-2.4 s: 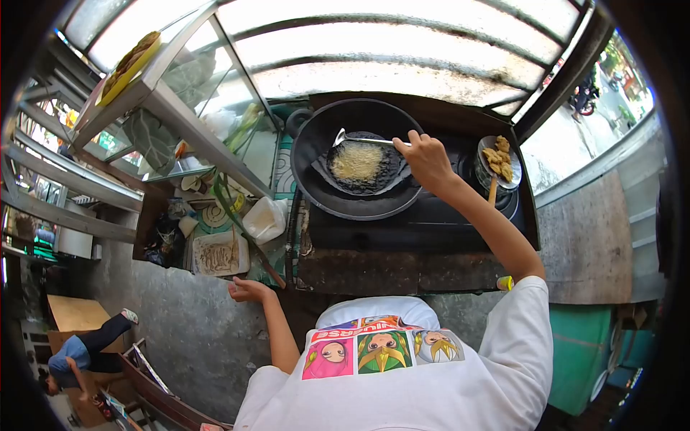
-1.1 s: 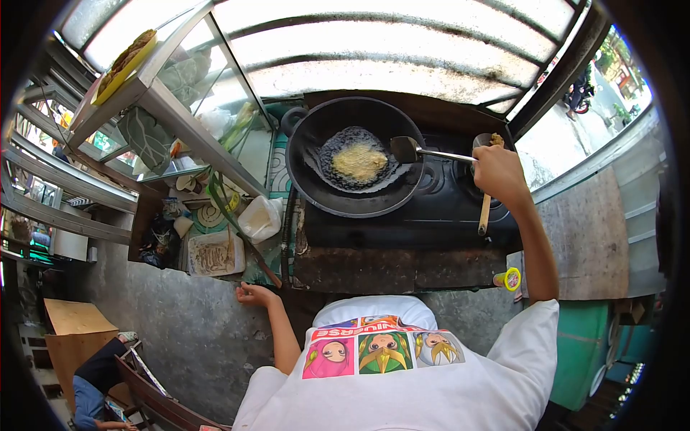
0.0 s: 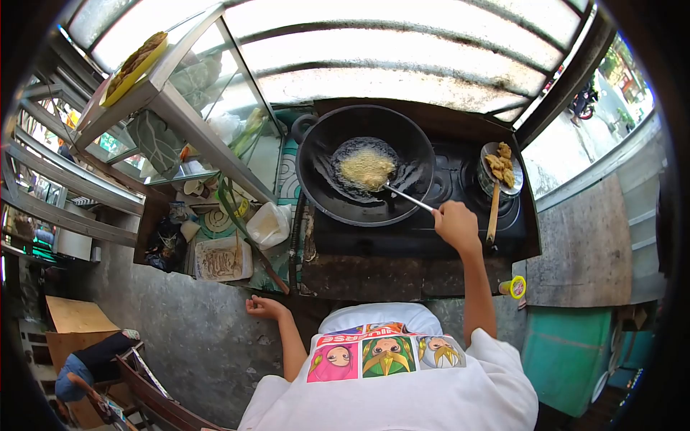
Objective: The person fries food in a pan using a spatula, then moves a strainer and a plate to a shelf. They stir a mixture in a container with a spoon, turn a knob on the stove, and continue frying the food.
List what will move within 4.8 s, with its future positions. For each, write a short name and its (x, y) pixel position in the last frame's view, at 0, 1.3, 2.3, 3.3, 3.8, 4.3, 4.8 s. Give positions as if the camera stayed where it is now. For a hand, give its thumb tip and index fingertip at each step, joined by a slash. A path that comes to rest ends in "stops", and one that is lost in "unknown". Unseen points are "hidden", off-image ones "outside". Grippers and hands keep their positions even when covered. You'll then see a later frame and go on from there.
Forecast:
metal spatula: (405, 196) (404, 189) (432, 179) (416, 203) (414, 191) (421, 161) (429, 184)
pale golden fritter: hidden hidden hidden (388, 164) (392, 153) (371, 174) (371, 174)
left hand: (251, 297)/(248, 301) (250, 294)/(248, 298) (236, 282)/(234, 281) (267, 260)/(271, 257) unknown
right hand: (435, 212)/(443, 216) (449, 213)/(454, 214) (468, 206)/(473, 210) (448, 231)/(454, 234) (445, 225)/(450, 232) (448, 194)/(450, 199) (462, 209)/(462, 209)

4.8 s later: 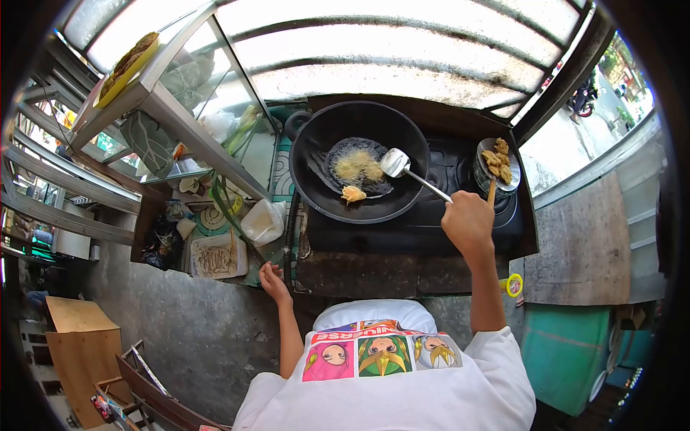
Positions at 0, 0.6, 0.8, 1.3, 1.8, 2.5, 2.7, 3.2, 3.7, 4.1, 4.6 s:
metal spatula: (422, 181) (413, 163) (410, 161) (397, 150) (392, 153) (406, 177) (395, 179) (387, 186) (376, 175) (381, 164) (400, 170)
pale golden fritter: hidden hidden (356, 156) (341, 150) (335, 156) (335, 156) (335, 156) (335, 169) (325, 171) (337, 168) (337, 168)
right hand: (455, 206)/(456, 207) (450, 169)/(453, 166) (450, 169)/(451, 170) (439, 159)/(441, 156) (434, 162)/(435, 161) (438, 187)/(445, 187) (427, 192)/(433, 192) (427, 201)/(434, 202) (415, 188)/(423, 191) (418, 181)/(422, 182) (444, 187)/(450, 190)

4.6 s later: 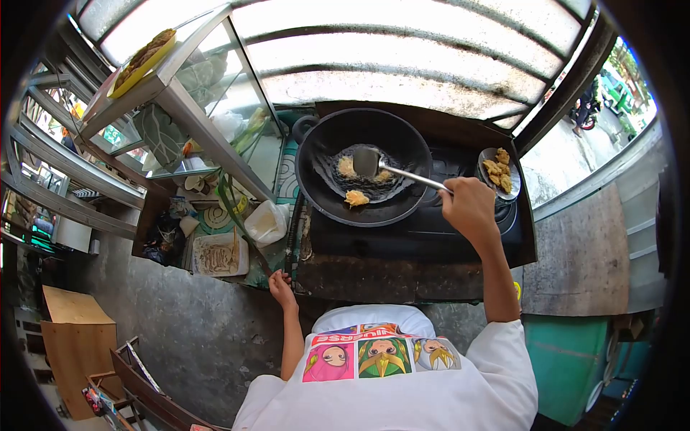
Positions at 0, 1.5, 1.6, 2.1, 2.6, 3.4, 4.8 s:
metal spatula: (403, 173) (376, 174) (381, 176) (440, 184) (509, 170) (503, 192) (549, 193)
wooden-handled metal strainer: (498, 189) (498, 189) (498, 189) (498, 189) (498, 189) (498, 189) (507, 217)
right hand: (445, 191)/(450, 194) (416, 205)/(410, 188) (418, 209)/(413, 192) (466, 227)/(468, 213) (519, 219)/(522, 220) (502, 230)/(495, 234) (559, 248)/(552, 254)

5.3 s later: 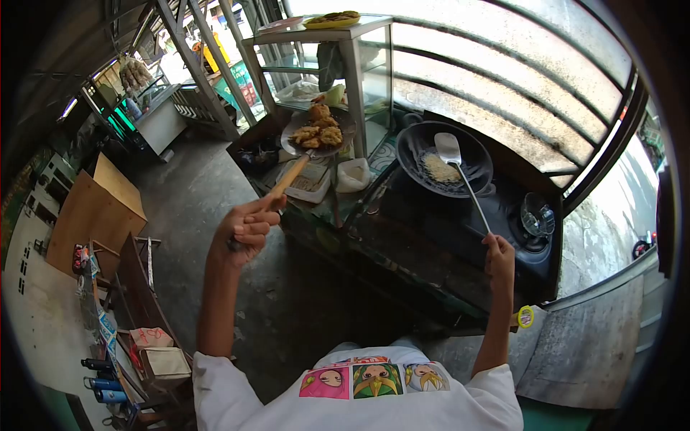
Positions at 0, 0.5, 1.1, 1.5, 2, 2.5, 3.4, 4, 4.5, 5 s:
metal spatula: (468, 186) (406, 47) outside outside outside (341, 1) (445, 124) (543, 316) (564, 333) (560, 327)
wooden-handled metal strainer: (307, 155) (221, 63) (284, 9) (283, 8) (277, 7) (282, 5) (323, 18) (511, 205) (535, 224) (541, 223)
batch of golden-brown fritters: (318, 128) (237, 51) (300, 5) (307, 6) (334, 15) stops
left hand: (263, 195)/(284, 197) (183, 68)/(200, 70) outside/(263, 1) (258, 2)/(251, 4) (252, 7)/(253, 9) (256, 12)/(255, 16) (252, 46)/(260, 44) (481, 202)/(486, 209) (538, 237)/(541, 240) (533, 240)/(534, 255)
right hand: (493, 232)/(487, 242) (435, 71)/(434, 85) (353, 5)/(359, 10) (328, 1)/outside (326, 5)/(326, 3) (333, 12)/(331, 4) (414, 175)/(413, 178) (517, 366)/(507, 364) (541, 377)/(531, 377) (541, 369)/(532, 370)

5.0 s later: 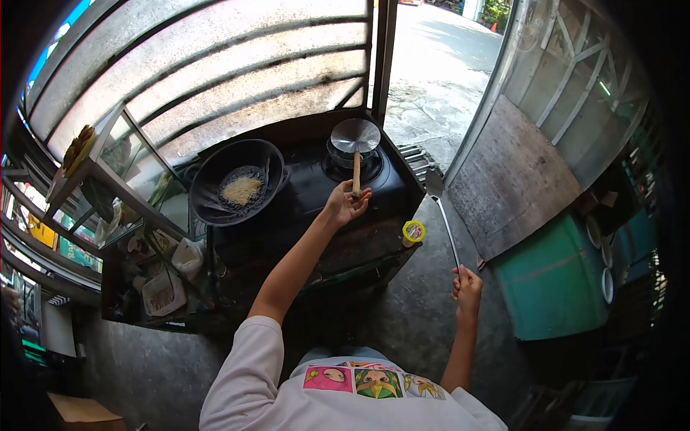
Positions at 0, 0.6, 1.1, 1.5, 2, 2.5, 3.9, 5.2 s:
metal spatula: (445, 220) (367, 152) (362, 156) stops
clear plastic batter container: (163, 293) (163, 293) (163, 293) (163, 293) (163, 293) (163, 293) (160, 294) (138, 298)
batter-coated spoon: (171, 282) (171, 282) (171, 282) (171, 282) (171, 282) (171, 282) (160, 300) (159, 310)
left hand: (351, 181)/(364, 190) (327, 273)/(339, 272) (267, 360)/(272, 359) (268, 344)/(273, 343) (237, 352)/(241, 351) (168, 373)/(173, 372) (145, 306)/(145, 302) (127, 293)/(126, 291)
right hand: (462, 265)/(454, 273) (388, 175)/(383, 182) (379, 176)/(374, 185) (387, 178)/(383, 188) (380, 265)/(389, 259) (191, 347)/(189, 344) (152, 302)/(155, 302) (149, 308)/(154, 310)

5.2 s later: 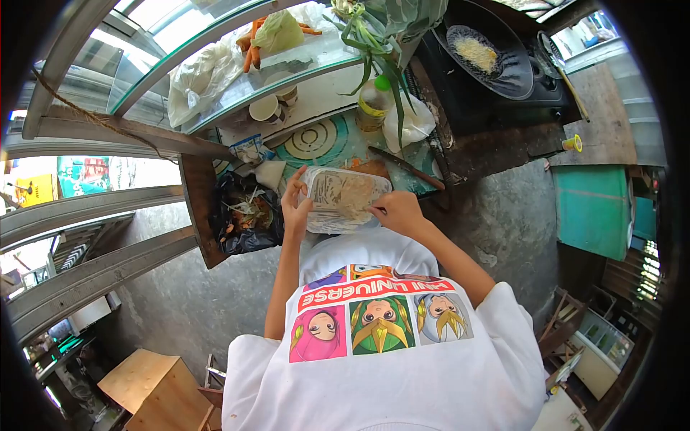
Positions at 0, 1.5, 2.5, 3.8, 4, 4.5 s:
clear plastic batter container: (344, 200) (341, 184) (338, 184) (332, 186) stops
batter-coated spoon: (367, 209) (345, 180) (360, 182) (355, 188) (355, 190) (349, 183)
left hand: (309, 200)/(304, 196) (315, 186)/(308, 187) (325, 191)/(315, 191) (304, 194)/(295, 193) (302, 195)/(293, 194) (302, 201)/(293, 197)
right hand: (369, 212)/(376, 212) (354, 186)/(358, 188) (367, 179)/(370, 184) (363, 188)/(369, 192) (366, 191)/(371, 196) (359, 187)/(364, 190)

